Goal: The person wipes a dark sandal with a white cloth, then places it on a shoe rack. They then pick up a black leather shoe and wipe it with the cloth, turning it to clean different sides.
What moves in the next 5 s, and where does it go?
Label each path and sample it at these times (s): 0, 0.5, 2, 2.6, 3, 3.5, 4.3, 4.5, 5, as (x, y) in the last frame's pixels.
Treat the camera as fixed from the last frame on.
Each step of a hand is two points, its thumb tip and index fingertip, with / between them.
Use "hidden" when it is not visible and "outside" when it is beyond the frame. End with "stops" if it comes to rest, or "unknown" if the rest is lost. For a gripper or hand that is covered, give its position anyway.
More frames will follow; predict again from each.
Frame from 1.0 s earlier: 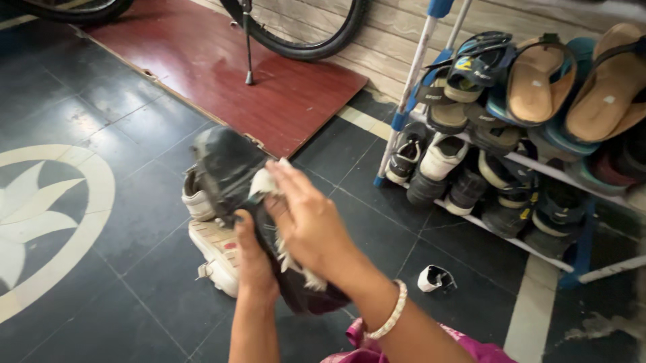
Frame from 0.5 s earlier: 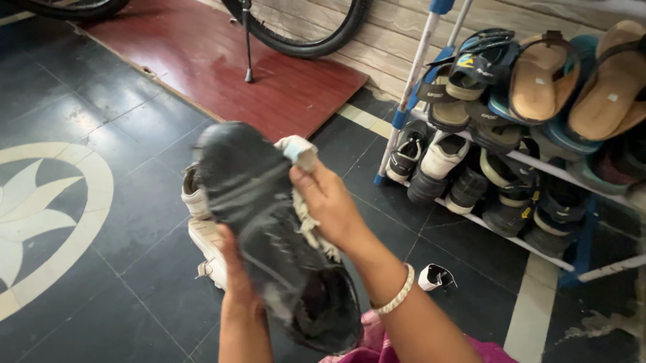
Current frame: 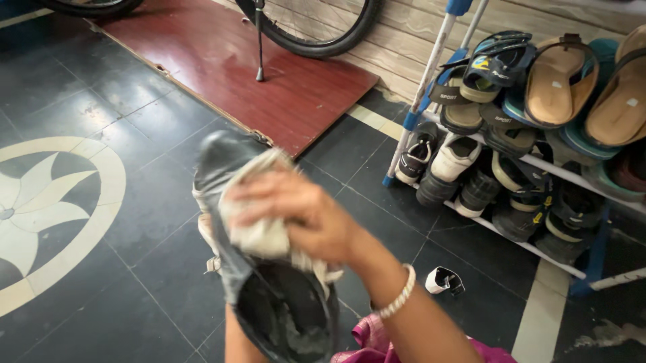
black leather lace-up shoe: (260, 252) (226, 234) (243, 228) (233, 225) (299, 244) (218, 225) (233, 229) (233, 222) (182, 214)
white cloth: (264, 217) (261, 239) (270, 213) (261, 198) (288, 157) (257, 212) (275, 198) (276, 198) (245, 204)
left hand: (208, 213)/(249, 189) (187, 215)/(230, 183) (199, 218)/(239, 188) (179, 214)/(223, 182) (245, 208)/(289, 197) (165, 217)/(208, 182) (176, 236)/(208, 192) (181, 233)/(210, 189) (141, 228)/(183, 188)
right hand: (276, 223)/(242, 213) (290, 247)/(252, 247) (282, 238)/(247, 199) (263, 222)/(243, 187) (286, 182)/(277, 141) (265, 223)/(245, 191) (290, 204)/(266, 185) (288, 216)/(272, 188) (236, 236)/(213, 208)

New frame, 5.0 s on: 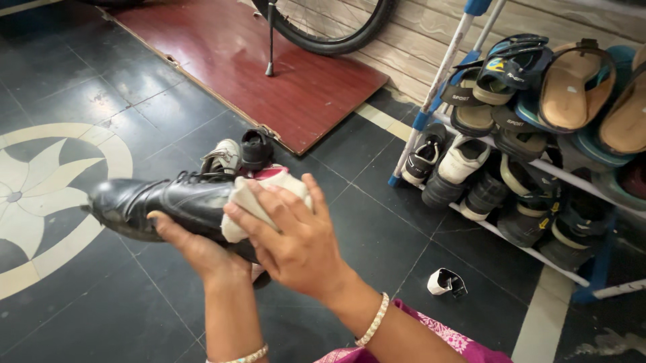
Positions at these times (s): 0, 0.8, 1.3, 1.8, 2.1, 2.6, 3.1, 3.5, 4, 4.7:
black leather lace-up shoe: (194, 209) (231, 176) (268, 179) (389, 147) (424, 85) outside (396, 83) (471, 204) (477, 159) outside
white cloth: (260, 202) (290, 193) (363, 168) (406, 30) outside outside (493, 154) (542, 251) (598, 218) outside
left hand: (153, 220)/(196, 183) (212, 171)/(199, 161) (223, 170)/(261, 149) (346, 94)/(380, 102) outside/(412, 15) outside (364, 79)/(382, 66) (449, 186)/(438, 190) (479, 175)/(456, 162) outside
right hand: (249, 234)/(229, 204) (285, 226)/(281, 188) (363, 140)/(357, 141) outside outside outside (486, 146)/(472, 122) (540, 246)/(524, 225) (602, 284)/(593, 229) outside

